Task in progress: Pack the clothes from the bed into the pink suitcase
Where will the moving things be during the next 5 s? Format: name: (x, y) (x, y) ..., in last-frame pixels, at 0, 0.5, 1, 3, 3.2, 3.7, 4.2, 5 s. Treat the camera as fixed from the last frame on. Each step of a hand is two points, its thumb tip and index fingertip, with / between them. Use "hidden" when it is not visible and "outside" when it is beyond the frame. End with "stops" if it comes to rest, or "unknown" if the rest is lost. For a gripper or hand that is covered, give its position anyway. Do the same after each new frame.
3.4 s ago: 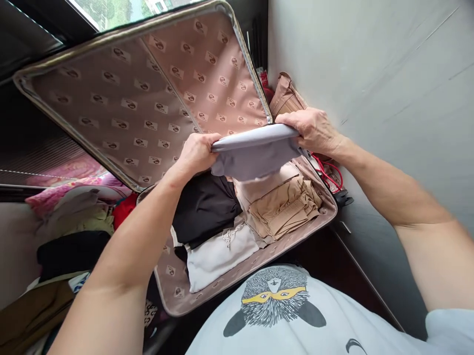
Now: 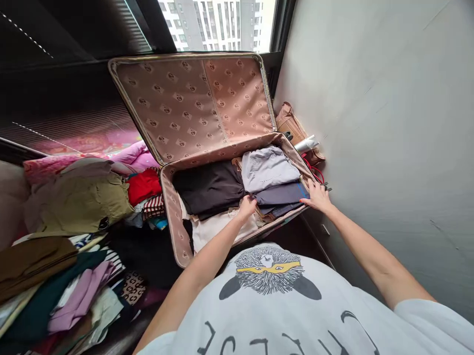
navy shorts with blue trim: (281, 198) (281, 200) (279, 198) (253, 212) stops
khaki shorts: (81, 202) (81, 202) (81, 202) hidden hidden (63, 201) (201, 203) (222, 220)
left hand: (259, 202)/(257, 197) (267, 209)/(259, 201) (269, 201)/(262, 199) unknown
right hand: (298, 197)/(305, 181) (296, 195)/(302, 182) (297, 195)/(296, 187) (252, 224)/(251, 217) (244, 230)/(243, 224) (223, 231)/(224, 223) (221, 186)/(215, 198) (243, 215)/(241, 196)

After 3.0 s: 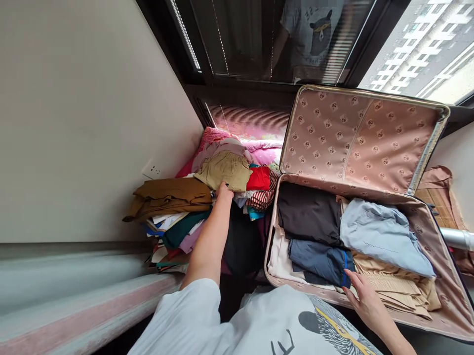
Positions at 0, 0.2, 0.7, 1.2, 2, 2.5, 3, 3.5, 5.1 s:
khaki shorts: hidden hidden (219, 166) (312, 232) (312, 253) (302, 250) (304, 249) (300, 248) (301, 252)
red garment: (258, 178) (258, 178) (258, 178) (258, 178) (258, 178) (258, 178) (258, 178) (258, 178) (228, 169)
right hand: (345, 286)/(342, 273) (336, 285)/(331, 274) (321, 273)/(317, 260) (345, 229)/(323, 232) (328, 262)/(331, 237) (321, 282)/(304, 249) (323, 278)/(307, 250) (314, 264)/(309, 246) (334, 274)/(333, 260)

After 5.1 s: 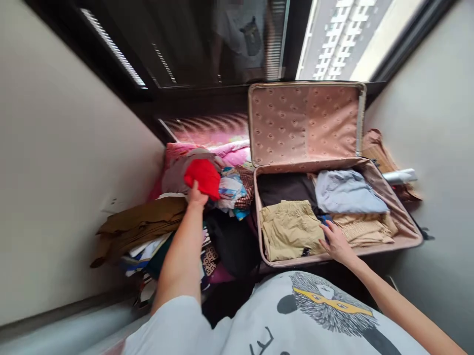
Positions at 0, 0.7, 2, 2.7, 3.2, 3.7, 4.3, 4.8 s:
red garment: (203, 177) (304, 196) (330, 226) stops
white underwear with blue waistband: (231, 185) (231, 185) (231, 185) (228, 190) (227, 188) (214, 187) (310, 230) (355, 223)
left hand: (197, 178)/(201, 173) (296, 185)/(299, 186) (320, 236)/(322, 226) (245, 194)/(232, 186) (227, 191)/(224, 189) (207, 179)/(208, 180) (301, 213)/(302, 215) (346, 230)/(342, 220)
right hand: (322, 239)/(318, 228) (372, 229)/(372, 217) (327, 240)/(317, 224) (333, 241)/(329, 227) (334, 246)/(332, 236) (333, 245)/(331, 236) (327, 232)/(310, 223) (363, 225)/(354, 213)

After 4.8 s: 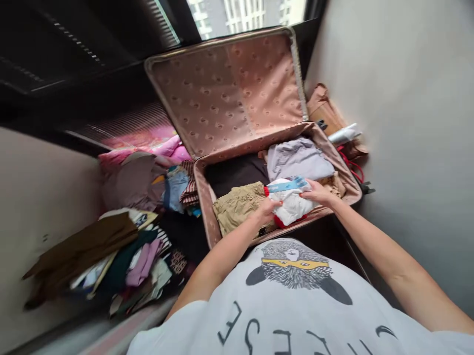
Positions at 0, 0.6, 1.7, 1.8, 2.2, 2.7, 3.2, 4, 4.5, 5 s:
light blue underwear: (176, 188) (176, 188) (176, 188) (176, 188) (173, 187) (196, 183) (229, 178) (264, 174) stops
left hand: (285, 207)/(285, 196) (289, 205)/(288, 199) (188, 222)/(189, 219) (184, 221)/(185, 218) (188, 185)/(178, 185) unknown
right hand: (300, 198)/(295, 186) (308, 199)/(302, 191) (286, 214)/(276, 203) (286, 214)/(276, 203) (284, 214)/(279, 201) (282, 209)/(280, 195) (284, 206)/(279, 194) (293, 205)/(291, 196) (284, 218)/(283, 208) (274, 212)/(271, 204)

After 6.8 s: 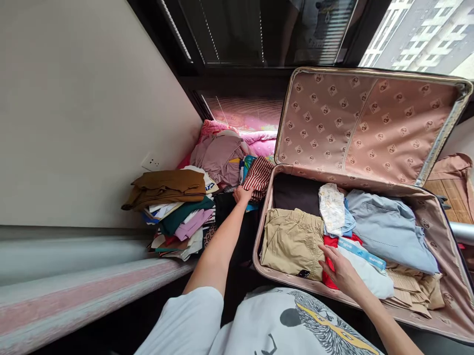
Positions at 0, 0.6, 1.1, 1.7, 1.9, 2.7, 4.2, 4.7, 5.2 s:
red and white striped garment: (258, 177) (256, 177) (256, 180) (274, 185) (304, 197) (304, 195) stops
pink and black striped garment: hidden hidden hidden (256, 182) (256, 182) (256, 182) (242, 181) (284, 208) (302, 192)
left hand: (252, 188)/(245, 186) (256, 192)/(253, 189) (256, 192)/(253, 189) (252, 186)/(253, 181) (284, 192)/(282, 188) (292, 203)/(291, 190) (235, 175)/(240, 176) (267, 196)/(272, 198) (278, 194)/(283, 194)
right hand: (321, 258)/(314, 247) (264, 170)/(258, 165) (260, 165)/(259, 165) (302, 172)/(303, 167) (320, 188)/(322, 185) (312, 210)/(312, 199) (262, 213)/(269, 189) (306, 221)/(301, 219) (324, 192)/(321, 181)

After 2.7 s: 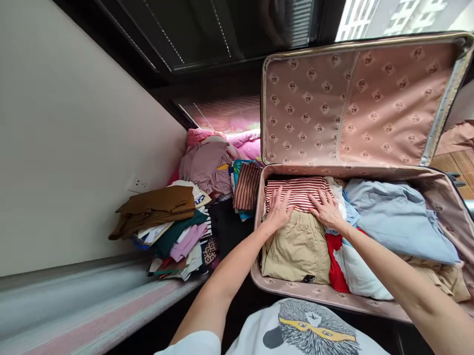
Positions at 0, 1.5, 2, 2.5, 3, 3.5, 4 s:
red and white striped garment: (298, 194) (288, 199) stops
pink and black striped garment: (247, 186) (228, 190) (274, 215) (297, 190) (295, 190) (295, 187) (299, 187)
turquoise floral garment: (238, 172) (238, 172) (238, 172) (238, 172) (238, 172) (238, 172) (248, 179)
left hand: (287, 203)/(285, 189) (220, 185)/(227, 183) (252, 206)/(260, 205) (270, 196)/(277, 194) (281, 187)/(282, 188) (278, 193)/(281, 191) (249, 196)/(241, 190)
right hand: (311, 207)/(310, 194) (254, 221)/(259, 194) (300, 225)/(295, 223) (320, 186)/(316, 174) (320, 191)/(315, 185) (297, 200)/(296, 185) (295, 206)/(294, 194)

